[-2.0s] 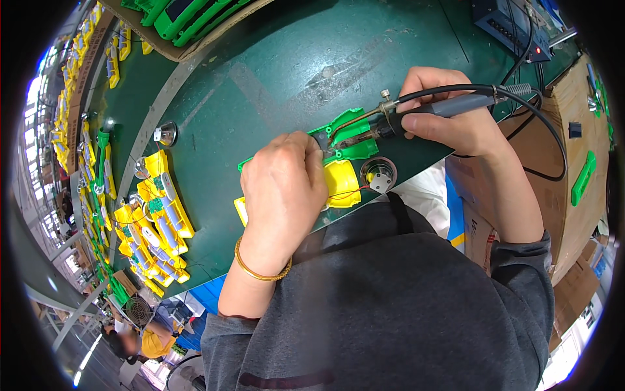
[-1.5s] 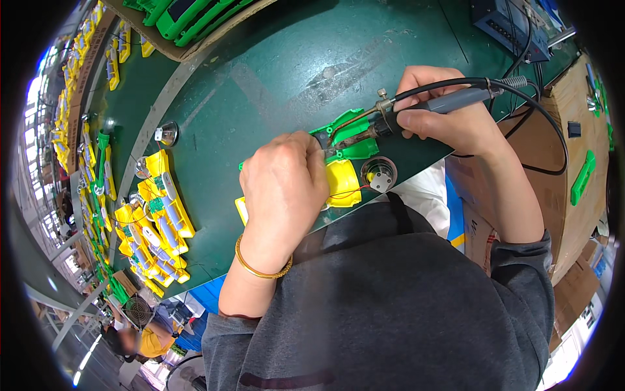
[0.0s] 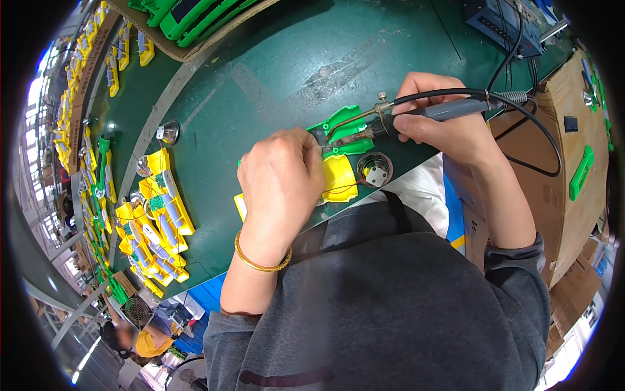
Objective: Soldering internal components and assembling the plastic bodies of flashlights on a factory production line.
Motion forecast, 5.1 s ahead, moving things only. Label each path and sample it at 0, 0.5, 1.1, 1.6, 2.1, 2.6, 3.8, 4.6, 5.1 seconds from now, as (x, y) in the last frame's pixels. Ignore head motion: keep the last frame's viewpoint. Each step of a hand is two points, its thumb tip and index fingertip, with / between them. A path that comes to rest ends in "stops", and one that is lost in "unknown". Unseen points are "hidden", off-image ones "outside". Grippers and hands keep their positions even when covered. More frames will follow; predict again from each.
soldering iron with solder feed tube: (422, 115) (425, 106) (435, 94) (399, 97) (429, 95) (417, 94) (434, 108) (431, 102) (444, 95)
green flashlight shell half: (314, 140) (314, 139) (318, 136) (322, 130) (328, 130) (301, 145) (114, 132) stops
yellow flashlight body with battery and circuit board: (308, 189) (308, 189) (308, 189) (308, 189) (308, 189) (293, 181) (125, 131) stops
yellow flashlight body with battery and circuit board: hidden hidden hidden hidden hidden hidden (160, 44) (133, 175) (277, 171)
yellow flashlight body with battery and circuit board: hidden hidden hidden hidden hidden hidden outside (148, 148) (156, 185)
left hand: (307, 149)/(304, 148) (308, 148)/(305, 147) (309, 145)/(306, 144) (309, 141)/(306, 140) (305, 137)/(300, 131) (293, 181)/(277, 154) (166, 36)/(149, 46) (158, 187)/(134, 178) (288, 190)/(259, 155)
right hand: (396, 125)/(401, 114) (400, 115)/(406, 107) (433, 87)/(427, 88) (399, 87)/(389, 87) (431, 90)/(420, 89) (420, 89)/(412, 88) (434, 109)/(434, 106) (438, 103)/(434, 94) (464, 102)/(445, 83)

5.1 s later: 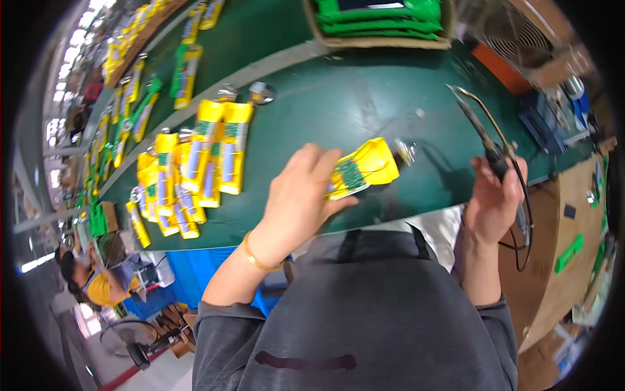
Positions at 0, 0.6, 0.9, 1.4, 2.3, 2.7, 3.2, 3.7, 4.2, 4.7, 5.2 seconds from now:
soldering iron with solder feed tube: (500, 166) (417, 162) (415, 156) (451, 228) (441, 231) (443, 230) (443, 172) (418, 159) (412, 170) (490, 181) (471, 196)
yellow flashlight body with battery and circuit board: (342, 179) (375, 174) (381, 169) (375, 170) (377, 171) (378, 170) (390, 171) (389, 172) (385, 172) stops
left hand: (342, 200)/(334, 157) (360, 185)/(363, 158) (378, 184)/(380, 176) (369, 184)/(373, 178) (371, 183)/(369, 182) (373, 181)/(370, 178) (373, 179)/(368, 179) (361, 203)/(359, 198) (378, 193)/(383, 184) (376, 189)/(378, 186) (379, 187)/(377, 186)
right hand: (513, 175)/(503, 157) (420, 156)/(415, 150) (419, 151)/(414, 147) (445, 230)/(454, 220) (433, 233)/(443, 222) (434, 231)/(447, 219) (445, 174)/(443, 165) (415, 152)/(410, 145) (411, 169)/(410, 157) (497, 182)/(490, 172) (461, 202)/(468, 191)

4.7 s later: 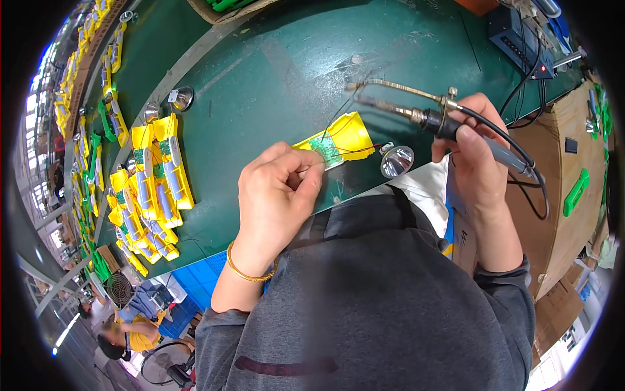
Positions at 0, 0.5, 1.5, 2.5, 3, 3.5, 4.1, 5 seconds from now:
soldering iron with solder feed tube: (454, 130) (433, 152) (462, 120) (499, 129) (487, 126) (409, 38) (469, 85) (412, 116)
yellow flashlight body with battery and circuit board: (312, 152) (311, 151) (318, 155) (323, 182) stops
green flashlight shell half with solar panel: hidden hidden hidden (305, 28) outside (293, 118) (333, 139) (333, 139)
green flashlight shell half with solar panel: hidden hidden hidden outside (297, 3) (275, 33) stops
green flashlight shell half with solar panel: hidden hidden hidden outside (316, 32) (348, 16) stops
green flashlight shell half with solar panel: hidden hidden hidden hidden (334, 53) (343, 48) (372, 34) (372, 34)
left hand: (313, 169)/(314, 165) (315, 167)/(312, 167) (321, 165)/(318, 168) (267, 32)/outside (252, 8)/outside (284, 125)/(284, 100) (359, 104)/(357, 95) (278, 157)/(277, 158)
right hand: (463, 132)/(452, 118) (421, 163)/(428, 146) (463, 113)/(456, 108) (507, 122)/(496, 120) (502, 123)/(487, 117) (419, 32)/(409, 33) (487, 86)/(466, 75) (417, 107)/(412, 105)

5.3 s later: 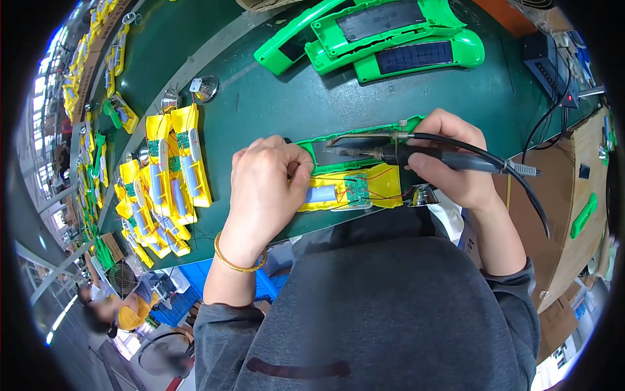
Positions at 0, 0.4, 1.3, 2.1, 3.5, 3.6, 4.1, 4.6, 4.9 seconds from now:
soldering iron with solder feed tube: (425, 156) (412, 157) (431, 152) (429, 149) (462, 134) (462, 138) (493, 134) (500, 143) (498, 136)
green flashlight shell half with solar panel: (350, 150) (350, 150) (350, 150) (350, 150) (350, 150) (350, 150) (362, 134) (367, 130) (369, 130)
left hand: (303, 168)/(303, 168) (303, 161)/(300, 161) (311, 159)/(306, 166) unknown
right hand: (409, 160)/(419, 147) (396, 162)/(407, 150) (416, 157)/(423, 147) (412, 156)/(420, 145) (473, 129)/(458, 122) (469, 131)/(456, 124) (501, 133)/(488, 123) (493, 149)/(495, 137) (483, 142)/(489, 133)

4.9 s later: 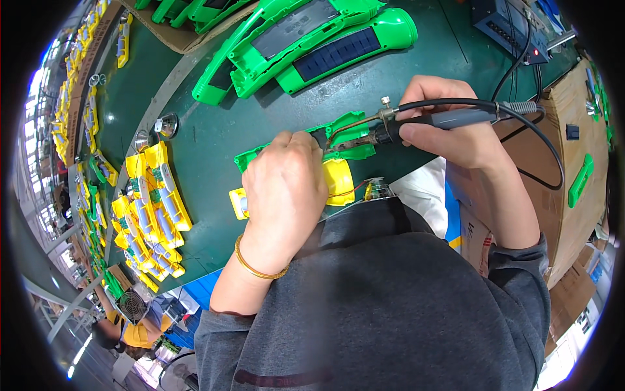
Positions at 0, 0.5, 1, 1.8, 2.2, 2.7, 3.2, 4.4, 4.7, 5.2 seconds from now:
soldering iron with solder feed tube: (422, 123) (418, 118) (443, 111) (394, 113) (365, 111) (359, 112) (355, 110) (332, 138) (326, 142) (324, 143)
green flashlight shell half with solar panel: (308, 144) (309, 144) (309, 143) (306, 140) (300, 145) (279, 146) stops
left hand: (311, 152)/(306, 157) (312, 150)/(308, 156) (313, 149)/(307, 157) (308, 152)/(305, 150) (244, 192)/(255, 174) (241, 179)/(233, 169) (271, 165)/(275, 149) (243, 167)/(242, 170) stops
right hand: (405, 135)/(410, 123) (399, 134)/(405, 119) (442, 111)/(439, 104) (399, 104)/(385, 106) (372, 104)/(364, 104) (367, 103)/(359, 100) (361, 102)/(352, 99) (313, 146)/(319, 133) (313, 151)/(316, 137) (308, 155)/(315, 142)

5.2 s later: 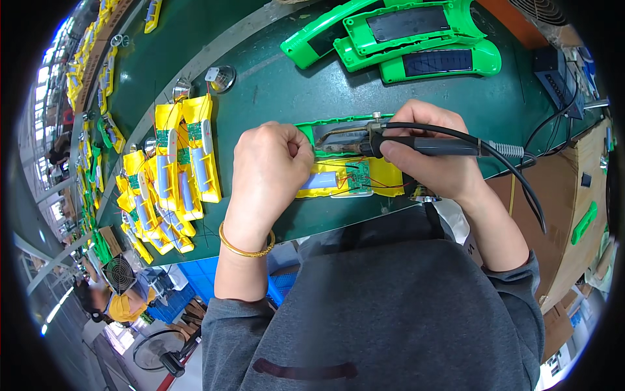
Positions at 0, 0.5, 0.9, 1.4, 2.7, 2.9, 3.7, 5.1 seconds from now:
soldering iron with solder feed tube: (405, 145) (413, 145) (448, 138) (474, 144) (491, 132) (498, 138) (443, 174) (491, 194)
yellow flashlight body with battery and circuit board: (338, 179) (338, 179) (338, 179) (338, 179) (157, 54) (157, 60) stops
yellow flashlight body with battery and circuit board: (168, 154) (168, 154) (168, 154) (168, 154) (168, 154) (168, 154) (367, 155) (365, 148)
green flashlight shell half with solar panel: (347, 135) (347, 135) (347, 135) (347, 135) (151, 36) (154, 40) stops
left hand: (301, 148)/(300, 152) (299, 150)/(296, 154) (298, 148)/(296, 151) (283, 146)/(281, 141) (164, 64)/(143, 58) (173, 126)/(147, 120) (376, 216)/(391, 186) (397, 167)/(404, 158)
right hand: (385, 152)/(396, 141) (397, 144)/(405, 135) (450, 133)/(449, 130) (478, 137)/(471, 132) (502, 135)/(494, 128) (505, 137)/(498, 131) (454, 178)/(449, 160) (501, 202)/(497, 178)

